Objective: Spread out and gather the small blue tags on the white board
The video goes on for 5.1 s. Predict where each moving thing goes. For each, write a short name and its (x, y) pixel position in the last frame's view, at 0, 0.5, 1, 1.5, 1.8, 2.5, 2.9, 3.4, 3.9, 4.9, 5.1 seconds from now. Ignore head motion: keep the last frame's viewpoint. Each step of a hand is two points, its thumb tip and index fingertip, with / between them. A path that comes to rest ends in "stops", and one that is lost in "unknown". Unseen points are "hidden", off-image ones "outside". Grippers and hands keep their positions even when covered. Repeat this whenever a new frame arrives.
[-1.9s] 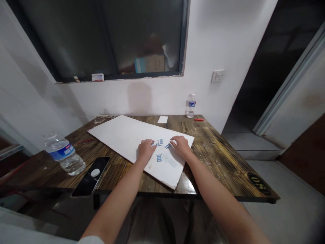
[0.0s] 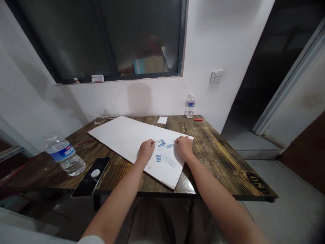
left hand: (153, 145)/(156, 143) (161, 149)/(165, 145) (161, 147)/(163, 145) (162, 149)/(163, 143) (162, 149)/(163, 144) (162, 148)/(165, 147) (160, 148)/(167, 148) (159, 149)/(166, 148) (156, 148)/(164, 148) (164, 154)/(164, 147) (163, 151)/(163, 147)
right hand: (177, 142)/(175, 143) (171, 148)/(163, 142) (172, 145)/(168, 144) (167, 147)/(166, 142) (167, 146)/(166, 141) (170, 145)/(167, 143) (172, 145)/(168, 147) (175, 144)/(173, 147) (179, 140)/(176, 138) (168, 153)/(168, 144) (168, 150)/(168, 144)

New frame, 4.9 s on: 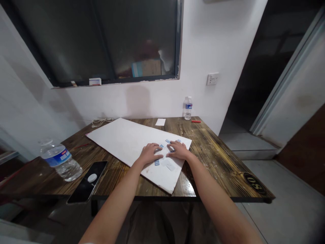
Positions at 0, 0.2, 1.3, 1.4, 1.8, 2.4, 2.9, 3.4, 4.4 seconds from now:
small blue tag: hidden hidden (144, 157) (144, 158) (143, 159) (144, 165) stops
left hand: (162, 157)/(162, 150) (162, 154)/(162, 150) (140, 145)/(141, 141) (139, 145)/(139, 141) (147, 156)/(149, 147) (144, 153)/(144, 147) (141, 151)/(142, 147) (144, 158)/(145, 147) (145, 153)/(148, 149)
right hand: (166, 156)/(167, 146) (166, 153)/(167, 146) (165, 159)/(163, 145) (166, 153)/(165, 144) (168, 147)/(167, 143) (168, 147)/(167, 144) (167, 148)/(167, 145) (167, 148)/(167, 146) (171, 146)/(168, 146)

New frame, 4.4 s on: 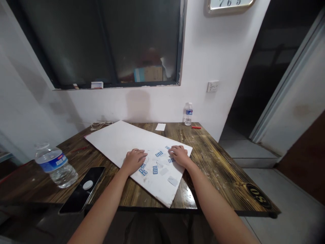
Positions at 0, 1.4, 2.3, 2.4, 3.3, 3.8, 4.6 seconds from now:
small blue tag: hidden (179, 149) (180, 149) (180, 150) (165, 150) (159, 148) (161, 150)
left hand: (145, 158)/(148, 155) (148, 159)/(149, 153) (149, 153)/(147, 158) (149, 151)/(147, 158) (164, 152)/(163, 151) (159, 147)/(159, 148) (161, 150)/(160, 151)
right hand: (172, 152)/(168, 152) (179, 151)/(179, 147) (179, 150)/(179, 144) (179, 150)/(178, 144) (166, 150)/(166, 150) (173, 157)/(172, 154) (169, 159)/(171, 157)

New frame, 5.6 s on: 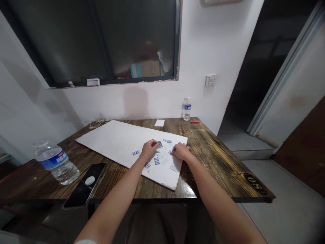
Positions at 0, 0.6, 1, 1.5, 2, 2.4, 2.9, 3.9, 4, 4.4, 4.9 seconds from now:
small blue tag: (172, 152) (168, 147) (165, 145) (164, 146) hidden hidden hidden hidden hidden hidden hidden
right hand: (171, 154)/(173, 153) (169, 148)/(168, 146) (165, 144)/(167, 145) (165, 145)/(166, 146) (171, 146)/(169, 143) (171, 145)/(171, 144) (171, 147)/(168, 145) (170, 146)/(169, 145) (170, 147)/(170, 146) (168, 148)/(171, 146) (170, 145)/(171, 147)

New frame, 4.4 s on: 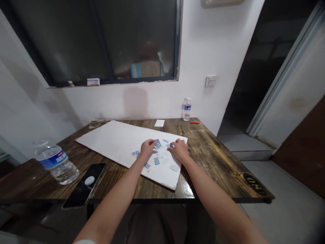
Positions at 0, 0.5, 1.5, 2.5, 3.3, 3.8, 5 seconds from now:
small blue tag: (166, 140) (166, 140) hidden (165, 141) (166, 143) (167, 145) (168, 148)
small blue tag: (169, 145) (169, 145) (162, 143) hidden hidden hidden hidden
right hand: (168, 149)/(170, 146) (170, 146)/(171, 147) (164, 145)/(160, 146) (168, 151)/(165, 143) (167, 148)/(166, 148) (170, 147)/(168, 146) (172, 147)/(168, 145)

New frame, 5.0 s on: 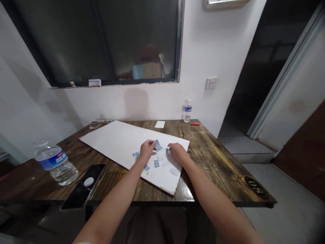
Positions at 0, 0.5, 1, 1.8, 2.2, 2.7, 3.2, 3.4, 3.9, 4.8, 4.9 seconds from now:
small blue tag: (168, 149) (168, 149) (169, 149) (163, 145) (161, 146) hidden hidden hidden hidden hidden hidden
small blue tag: (156, 143) (157, 143) (157, 143) (160, 145) (160, 146) (163, 146) (165, 145) (165, 144) (163, 146) (168, 143) (168, 143)
left hand: (158, 142)/(155, 144) (158, 142)/(156, 144) (157, 142)/(155, 144) (160, 144)/(158, 146) (162, 144)/(160, 146) (162, 145)/(162, 145) (159, 151)/(157, 150) (158, 149)/(157, 151) (160, 145)/(158, 148) (162, 162)/(164, 159) (158, 167)/(164, 159)
right hand: (172, 149)/(168, 147) (172, 149)/(168, 148) (171, 149)/(169, 149) (165, 146)/(164, 148) (161, 149)/(161, 148) (165, 146)/(166, 148) (166, 145)/(167, 147) (166, 144)/(167, 147) (164, 146)/(166, 150) (169, 141)/(170, 147) (168, 142)/(170, 148)

